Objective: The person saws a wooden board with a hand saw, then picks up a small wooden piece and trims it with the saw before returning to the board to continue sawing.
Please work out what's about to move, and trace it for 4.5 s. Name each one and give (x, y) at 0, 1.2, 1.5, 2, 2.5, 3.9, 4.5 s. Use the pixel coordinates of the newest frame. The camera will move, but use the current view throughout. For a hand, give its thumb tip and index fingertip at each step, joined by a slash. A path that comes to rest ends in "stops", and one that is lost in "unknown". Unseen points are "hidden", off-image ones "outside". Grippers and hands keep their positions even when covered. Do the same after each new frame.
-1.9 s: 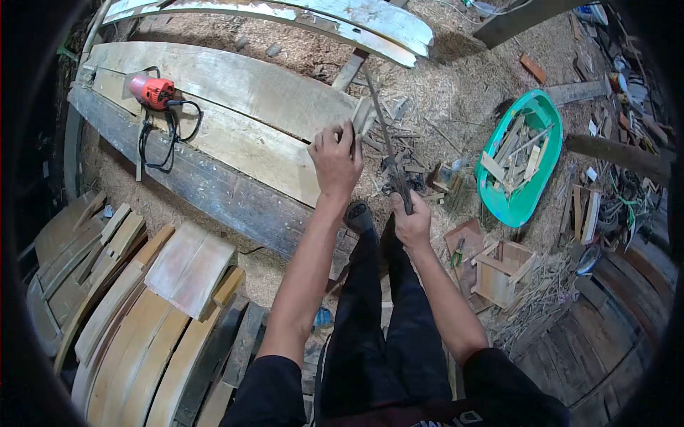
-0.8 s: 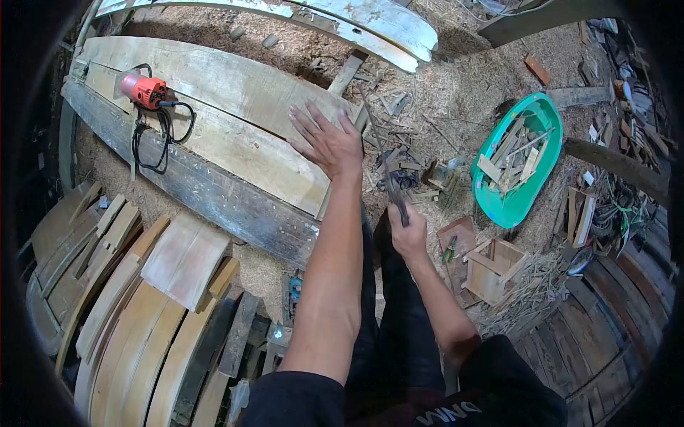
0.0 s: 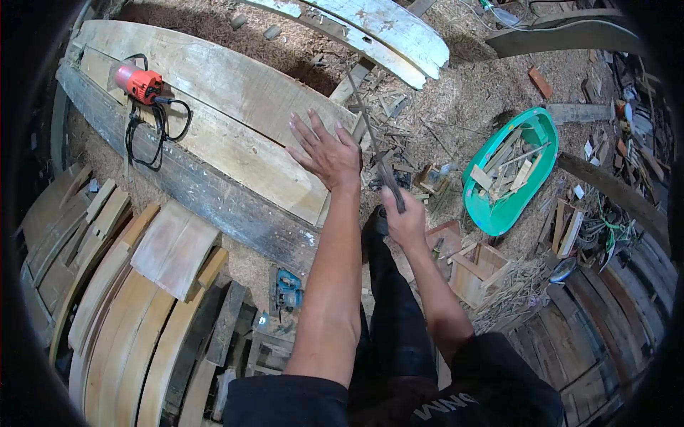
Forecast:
hand saw: (376, 147) (385, 176) (386, 171) (384, 156) (389, 160) (386, 150) (406, 115)
small wooden piece: hidden hidden hidden hidden hidden (360, 147) (384, 87)
right hand: (384, 196)/(388, 203) (387, 215)/(391, 228) (394, 216)/(395, 233) (394, 200)/(396, 216) (404, 216)/(410, 213) (399, 194)/(403, 200) (416, 167)/(410, 171)

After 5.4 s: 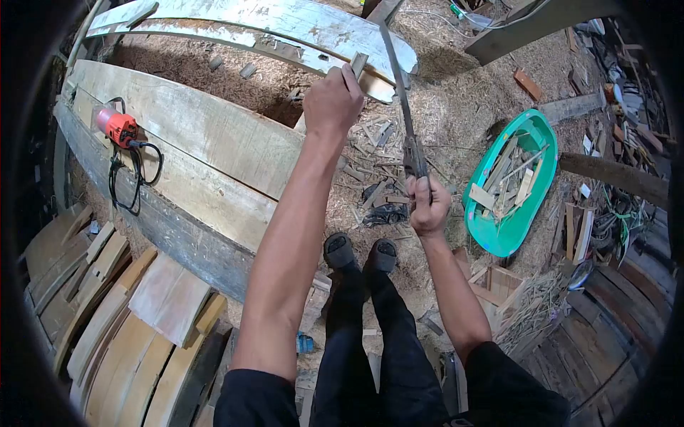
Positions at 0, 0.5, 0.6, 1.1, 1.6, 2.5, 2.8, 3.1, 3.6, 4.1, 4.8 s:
hand saw: (407, 120) (387, 111) (388, 120) (382, 105) (383, 101) (381, 97) (380, 93) (386, 101) (394, 132) (383, 107) (393, 124)
left hand: (349, 67)/(342, 87) (350, 66)/(339, 97) (349, 66)/(338, 97) (350, 66)/(343, 99) (348, 66)/(341, 99) (349, 67)/(342, 101) (352, 66)/(344, 100) (352, 68)/(342, 102) (351, 64)/(342, 97) stops
right hand: (419, 181)/(413, 194) (405, 165)/(402, 183) (409, 172)/(405, 192) (402, 159)/(398, 176) (403, 155)/(399, 173) (401, 147)/(398, 168) (399, 151)/(397, 170) (405, 157)/(401, 177) (410, 187)/(405, 204) (399, 160)/(397, 183) (412, 182)/(410, 194)

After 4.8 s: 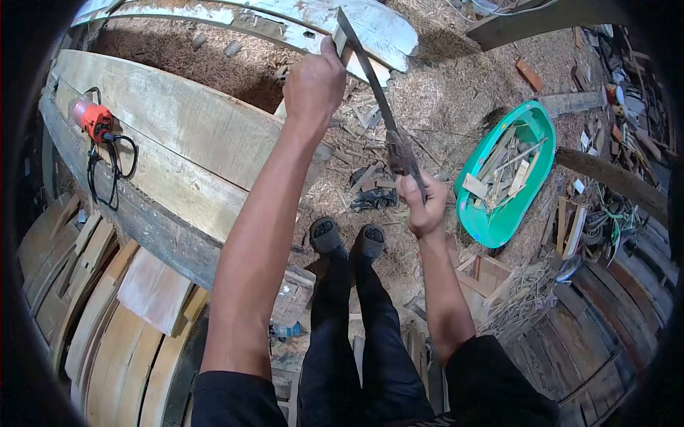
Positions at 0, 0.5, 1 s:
hand saw: (387, 112) (436, 141) (344, 204)
small wooden piece: (339, 42) (327, 62) (286, 182)
left hand: (328, 39)/(327, 77) (314, 68)/(309, 97) (290, 174)/(286, 170)
right hand: (405, 180)/(402, 191) (435, 228)/(431, 232) (351, 269)/(353, 266)

